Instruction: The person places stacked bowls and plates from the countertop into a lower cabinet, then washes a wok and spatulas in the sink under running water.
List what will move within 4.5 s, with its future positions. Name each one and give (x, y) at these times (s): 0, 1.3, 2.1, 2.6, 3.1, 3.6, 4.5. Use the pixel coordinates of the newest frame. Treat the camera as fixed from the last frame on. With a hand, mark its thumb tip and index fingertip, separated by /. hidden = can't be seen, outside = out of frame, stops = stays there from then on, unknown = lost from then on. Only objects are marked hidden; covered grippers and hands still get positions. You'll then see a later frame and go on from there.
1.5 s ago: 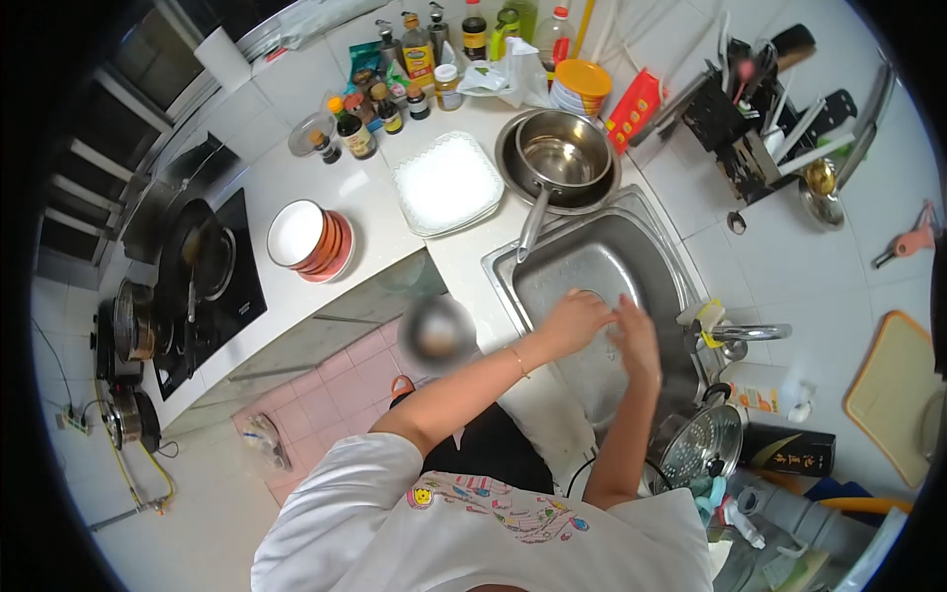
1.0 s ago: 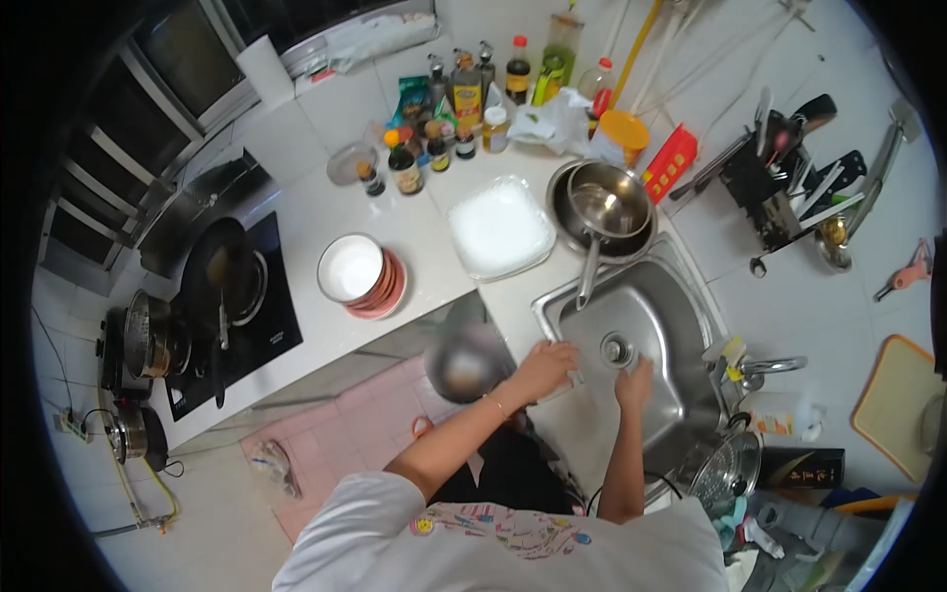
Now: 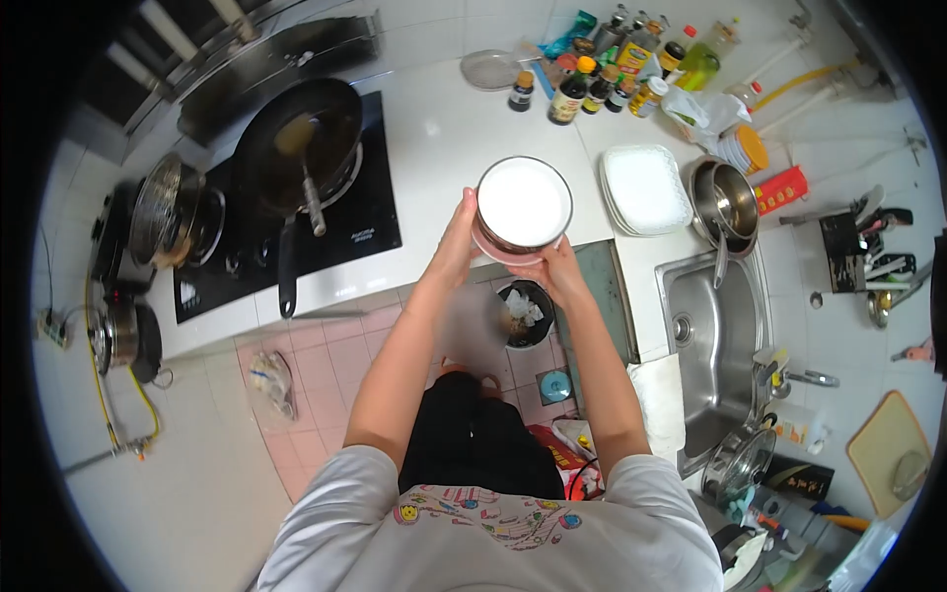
stack of orange bowls on a pink-rimmed dish: (522, 210) (361, 366) (360, 366) (379, 321) (379, 285) (378, 270) (383, 243)
frosted cabinet door, right-hinged: (340, 309) (340, 309) (422, 361) (436, 362) stops
left hand: (466, 188)/(480, 194) (327, 386)/(340, 381) (411, 417)/(419, 417) (348, 329)/(359, 327) (351, 297)/(363, 292) (353, 274)/(365, 271) (372, 270)/(369, 251)
right hand: (541, 243)/(540, 225) (357, 393)/(354, 384) (364, 391)/(376, 375) (388, 345)/(390, 335) (393, 305)/(389, 298) (392, 288)/(388, 282) (396, 250)/(399, 246)

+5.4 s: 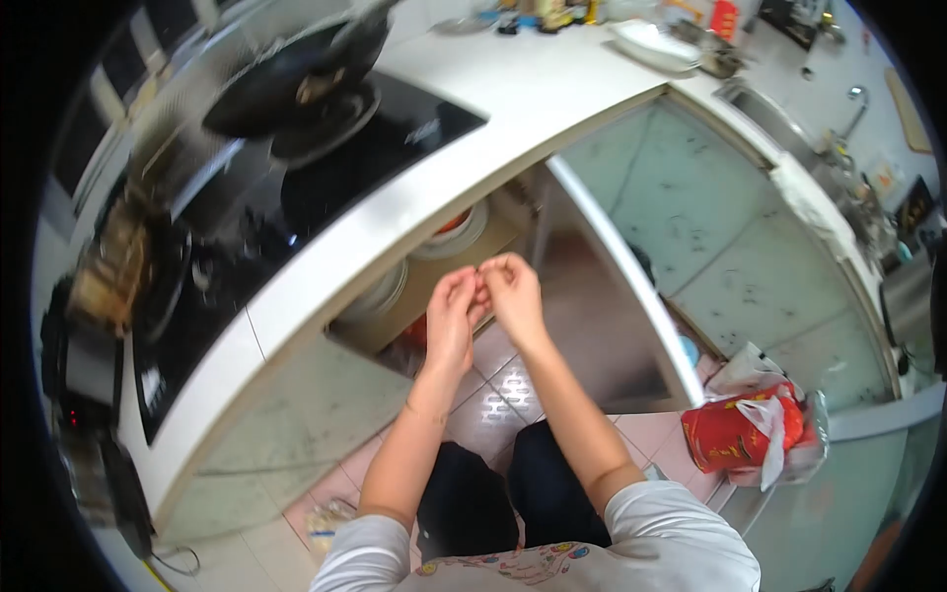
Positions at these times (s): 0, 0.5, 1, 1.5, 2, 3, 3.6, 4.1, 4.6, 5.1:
stack of white square plates: (654, 46) (654, 46) (654, 46) (655, 46) (695, 53) (480, 335) (461, 324) (463, 319) (462, 321) (476, 343)
peach-patterned round dishes: (370, 289) (370, 289) (370, 289) (370, 289) (370, 289) (370, 289) (350, 270) (350, 270) (385, 293) (435, 319)
left hand: (468, 275)/(474, 269) (689, 92)/(674, 103) (708, 60)/(697, 77) (661, 59)/(665, 72) (639, 106)/(654, 120) (380, 306)/(386, 300) (352, 274)/(354, 264) (347, 277)/(352, 266) (385, 319)/(394, 308) (422, 340)/(431, 333)
right hand: (488, 266)/(484, 268) (715, 146)/(704, 144) (710, 68)/(700, 84) (670, 64)/(663, 71) (739, 98)/(722, 98) (521, 371)/(521, 346) (502, 349)/(496, 332) (504, 339)/(498, 322) (497, 336)/(489, 323) (491, 332)/(478, 319)

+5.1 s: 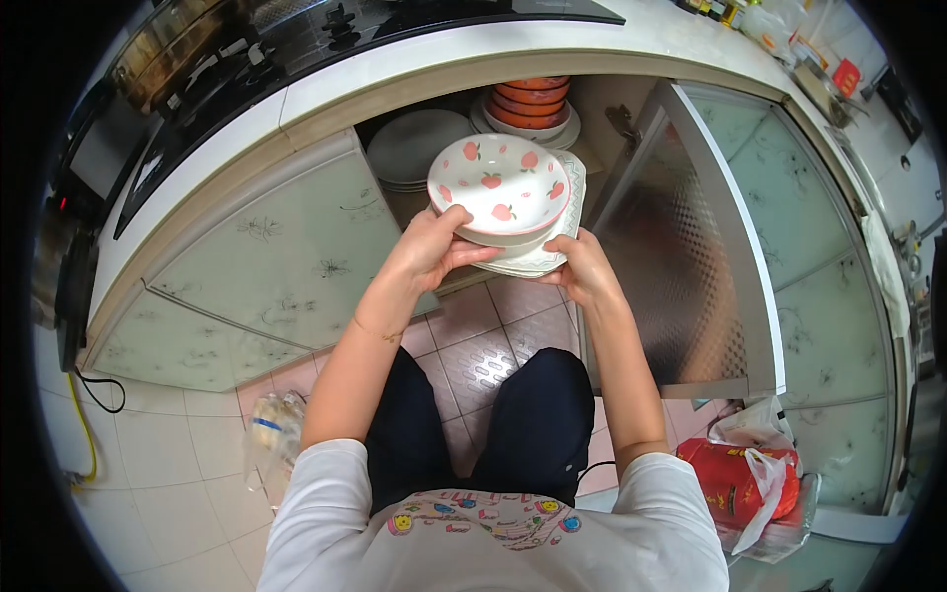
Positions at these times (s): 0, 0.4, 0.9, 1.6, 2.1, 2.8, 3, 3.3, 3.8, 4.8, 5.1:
stack of white square plates: (525, 249) (520, 247) (501, 238) (434, 179) (422, 164) (419, 161) (425, 162) (425, 162) (425, 162) hidden hidden
peach-patterned round dishes: (497, 185) (491, 182) (487, 178) (421, 140) (414, 135) (413, 133) (413, 131) (413, 131) hidden hidden hidden
frosted cabinet door, right-hinged: (688, 252) (688, 252) (688, 252) (688, 252) (688, 252) (688, 252) (688, 252) (688, 252) (688, 252) (598, 203) (642, 194)
frosted cabinet door, left-hinged: (281, 255) (281, 255) (277, 253) (276, 293) (277, 295) (280, 283) (279, 272) (277, 254) (290, 261) (298, 288) (298, 288)
left hand: (469, 211)/(479, 215) (460, 209)/(452, 228) (377, 218)/(382, 197) (380, 307)/(389, 277) (376, 317)/(391, 286) (379, 305)/(392, 272) (388, 278)/(392, 252) (386, 238)/(388, 210) (412, 253)/(420, 208) unknown
right hand: (549, 240)/(537, 225) (546, 234)/(533, 219) (544, 222)/(531, 212) (475, 162)/(465, 159) (465, 146)/(463, 149) (472, 140)/(468, 150) (471, 141)/(467, 148) (495, 142)/(478, 149) (580, 145)/(586, 136) (598, 199)/(574, 217) outside

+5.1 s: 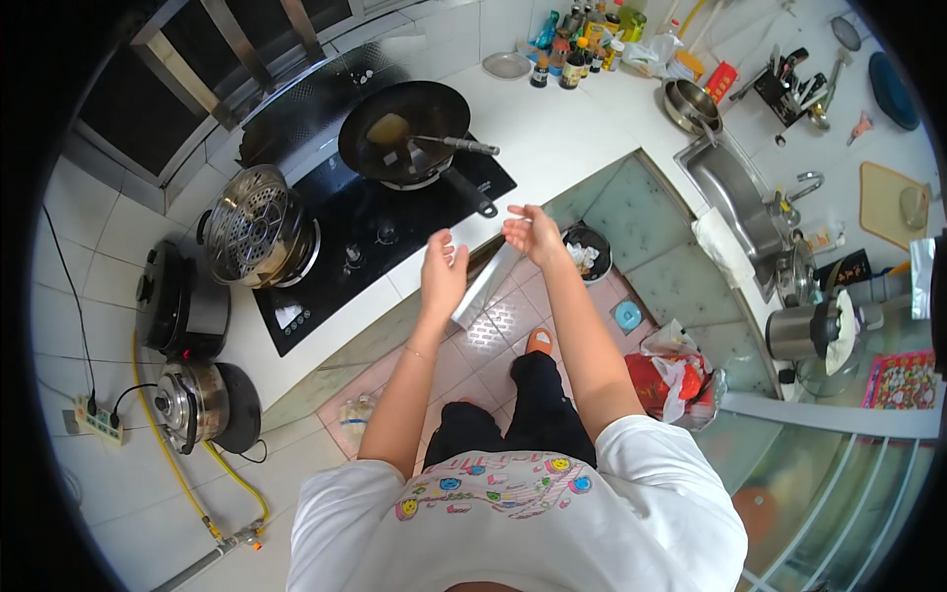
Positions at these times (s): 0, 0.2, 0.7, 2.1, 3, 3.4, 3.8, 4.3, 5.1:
frosted cabinet door, right-hinged: (491, 281) (491, 281) (491, 281) (491, 281) (491, 281) (491, 281) (491, 281) (491, 281) (515, 270)
black wok: (404, 132) (404, 132) (409, 126) (679, 156) (754, 196) (737, 195) (726, 192) (714, 188) (714, 188)
metal spatula: (432, 139) (432, 139) (433, 131) (715, 176) (778, 218) (755, 210) (745, 204) (739, 194) hidden
left hand: (462, 246)/(448, 231) (464, 183)/(473, 194) (469, 172)/(468, 181) (668, 242)/(664, 236) (748, 220)/(746, 217) (739, 213)/(736, 210) (717, 196)/(720, 204) (672, 172)/(676, 181) (417, 307)/(413, 302)
right hand: (527, 205)/(509, 208) (519, 139)/(499, 151) (474, 140)/(480, 149) (751, 223)/(744, 233) (783, 250)/(777, 255) (759, 236)/(755, 239) (745, 227)/(740, 229) (721, 205)/(717, 203) (508, 294)/(507, 292)

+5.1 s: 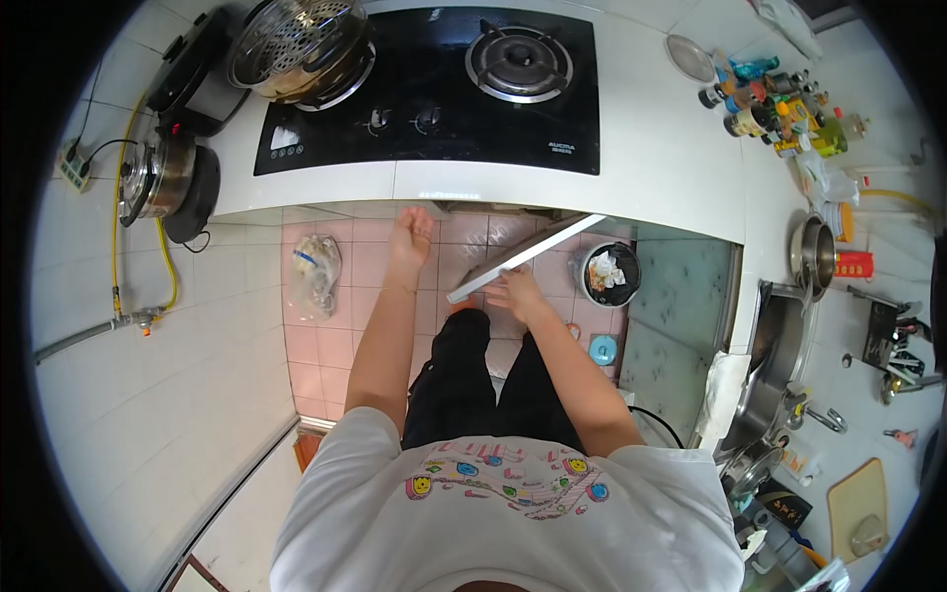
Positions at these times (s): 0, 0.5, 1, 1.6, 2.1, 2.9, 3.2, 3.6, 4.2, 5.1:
frosted cabinet door, right-hinged: (524, 258) (505, 215) (510, 211) (511, 215) (518, 212) (518, 212) (518, 212) (518, 212) (518, 212) hidden
black wok: (767, 334) (767, 334) (767, 334) (767, 334) (767, 334) (767, 334) (767, 334) (767, 334) (767, 334) (783, 351)
left hand: (407, 213)/(409, 205) (398, 219)/(392, 208) (411, 215)/(392, 196) (423, 220)/(404, 196) (424, 223)/(407, 196) (456, 220)/(438, 194) (459, 211)/(443, 184) (437, 230)/(425, 202) (543, 230)/(541, 214) (769, 315)/(767, 299)
right hand: (502, 269)/(504, 265) (472, 222)/(490, 209) (462, 221)/(486, 192) (448, 233)/(456, 203) (456, 233)/(464, 205) (577, 278)/(583, 245) (554, 282)/(557, 251) (525, 282)/(526, 252) (631, 281)/(631, 251) (749, 365)/(742, 381)

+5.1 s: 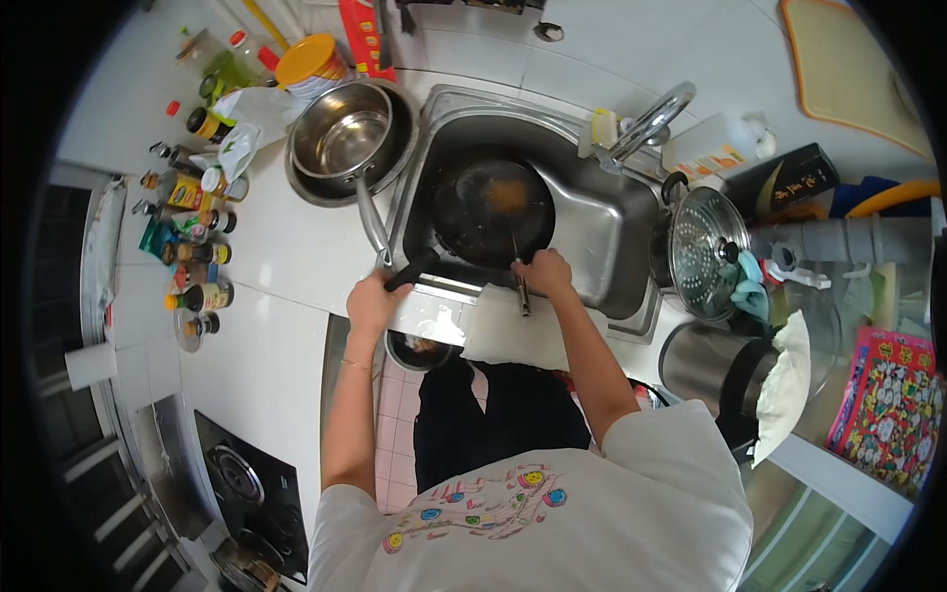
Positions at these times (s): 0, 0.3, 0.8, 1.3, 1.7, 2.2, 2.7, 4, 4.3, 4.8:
black wok: (493, 210) (499, 204) (502, 196) (502, 196) (502, 196) (502, 196) (502, 196) (506, 189) (511, 198) (512, 194)
metal spatula: (515, 241) (522, 232) (556, 230) (516, 223) (504, 223) (495, 259) (507, 219) (450, 189) (451, 178) (453, 169)
metal-handled pot scrubber: (380, 21) (380, 21) (380, 21) (379, 11) (361, 9) (482, 141) (540, 224) (529, 189) (508, 246) (488, 188)
left hand: (409, 287)/(389, 282) (444, 291)/(440, 304) (433, 317)/(411, 308) outside outside (463, 147)/(459, 123) (508, 272)/(488, 264) (424, 248)/(406, 243) stops
right hand: (511, 265)/(539, 266) (524, 276)/(545, 286) (576, 264)/(580, 254) (509, 281)/(524, 279) (497, 261)/(511, 258) (485, 139)/(464, 168) (552, 236)/(559, 235) (552, 198)/(552, 199) (512, 261)/(512, 256) (488, 190)/(489, 187)

